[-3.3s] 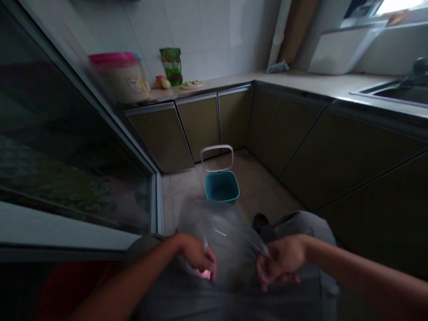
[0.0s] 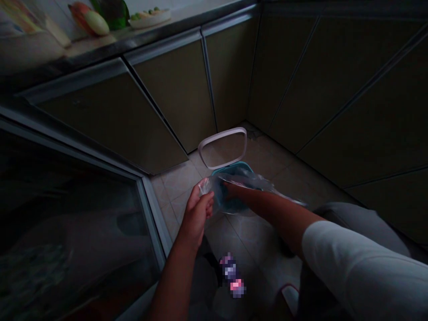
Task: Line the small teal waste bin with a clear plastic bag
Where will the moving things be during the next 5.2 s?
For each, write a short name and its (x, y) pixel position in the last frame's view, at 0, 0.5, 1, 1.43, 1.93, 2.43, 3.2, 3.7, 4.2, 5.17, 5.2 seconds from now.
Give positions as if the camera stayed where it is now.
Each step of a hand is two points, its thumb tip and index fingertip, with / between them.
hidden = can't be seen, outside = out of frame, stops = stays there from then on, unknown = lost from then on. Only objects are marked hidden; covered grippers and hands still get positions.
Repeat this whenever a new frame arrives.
left hand: (215, 192)/(209, 180) (218, 188)/(213, 183) (216, 192)/(216, 186) (208, 193)/(202, 184) (228, 202)/(226, 195) (220, 209)/(221, 207) (217, 217)/(220, 220) (217, 215)/(221, 219) (220, 210)/(218, 211) (207, 186)/(207, 187) (206, 185)/(207, 187)

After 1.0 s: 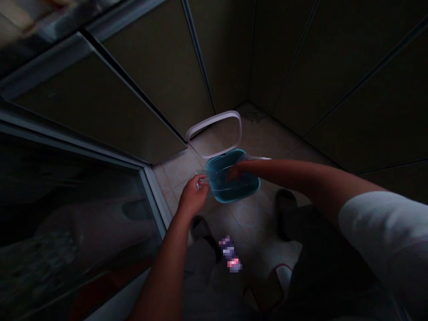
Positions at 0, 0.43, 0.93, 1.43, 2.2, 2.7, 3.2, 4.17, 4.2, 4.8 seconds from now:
left hand: (206, 184)/(207, 177) (198, 185)/(192, 175) (219, 193)/(218, 186) (213, 199)/(214, 197) (210, 207)/(213, 210) (211, 205)/(215, 208) (213, 200)/(213, 200) (201, 176)/(202, 177) (200, 175)/(201, 177) (200, 167)/(201, 168)
right hand: (229, 180)/(232, 178) (258, 146)/(255, 144) (264, 176)/(253, 169) (263, 176)/(260, 175) (269, 189)/(267, 190) (268, 190)/(265, 190) (259, 179)/(258, 177) (258, 156)/(258, 158) (259, 156)/(259, 158) (250, 160)/(249, 151)

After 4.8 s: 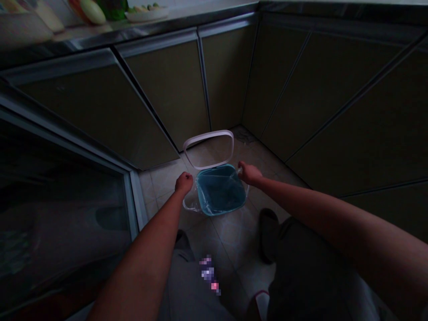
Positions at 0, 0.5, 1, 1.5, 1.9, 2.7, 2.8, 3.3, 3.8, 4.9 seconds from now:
left hand: (190, 177)/(192, 178) (191, 177)/(192, 178) (192, 175)/(193, 175) (193, 175)/(193, 175) (193, 181)/(194, 182) (197, 208)/(198, 202) (196, 210)/(197, 206) (193, 214)/(193, 215) (193, 216)/(193, 218) (202, 216)/(203, 215)
right hand: (239, 175)/(239, 168) (237, 172)/(237, 172) (237, 165)/(238, 168) (234, 165)/(237, 171) (235, 172)/(239, 176) (246, 198)/(241, 192) (243, 209)/(237, 203) (238, 213)/(234, 207) (239, 211)/(236, 208) (244, 209)/(241, 207)

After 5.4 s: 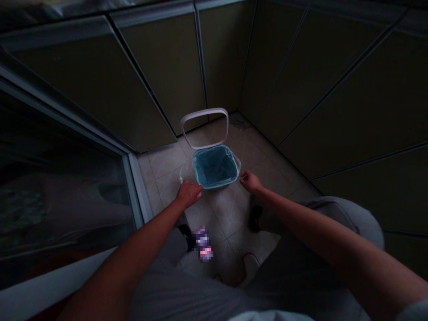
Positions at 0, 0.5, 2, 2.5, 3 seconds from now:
left hand: (200, 192)/(199, 192) (198, 193)/(198, 193) (189, 158)/(190, 161) (189, 156)/(192, 158) (185, 148)/(188, 147)
right hand: (240, 180)/(240, 178) (238, 172)/(238, 175) unknown

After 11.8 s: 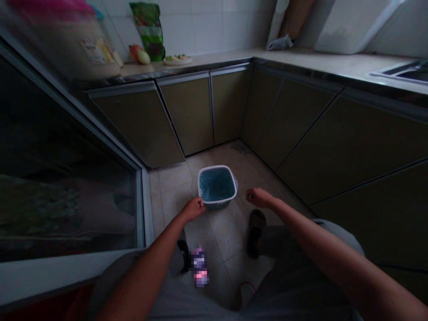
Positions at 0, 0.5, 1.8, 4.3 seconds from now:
white hinged bin rim: (217, 185) (217, 185) (217, 183) (211, 152)
left hand: (204, 206)/(203, 205) (181, 162)/(149, 130) (205, 218)/(207, 212) unknown
right hand: (248, 197)/(246, 197) (248, 161)/(260, 132) (229, 203)/(225, 201) (237, 172)/(237, 176)

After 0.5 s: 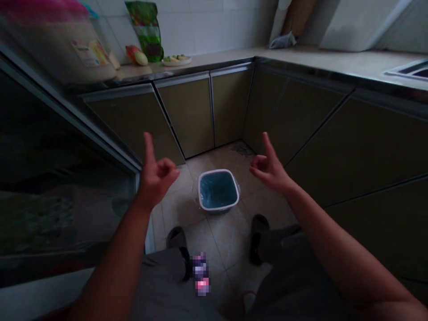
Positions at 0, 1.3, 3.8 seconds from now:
white hinged bin rim: (218, 190) (218, 188) (212, 156)
left hand: (179, 172)/(145, 138) (206, 226)/(208, 219) unknown
right hand: (252, 169)/(264, 137) (231, 209)/(226, 206) (239, 176)/(238, 180)

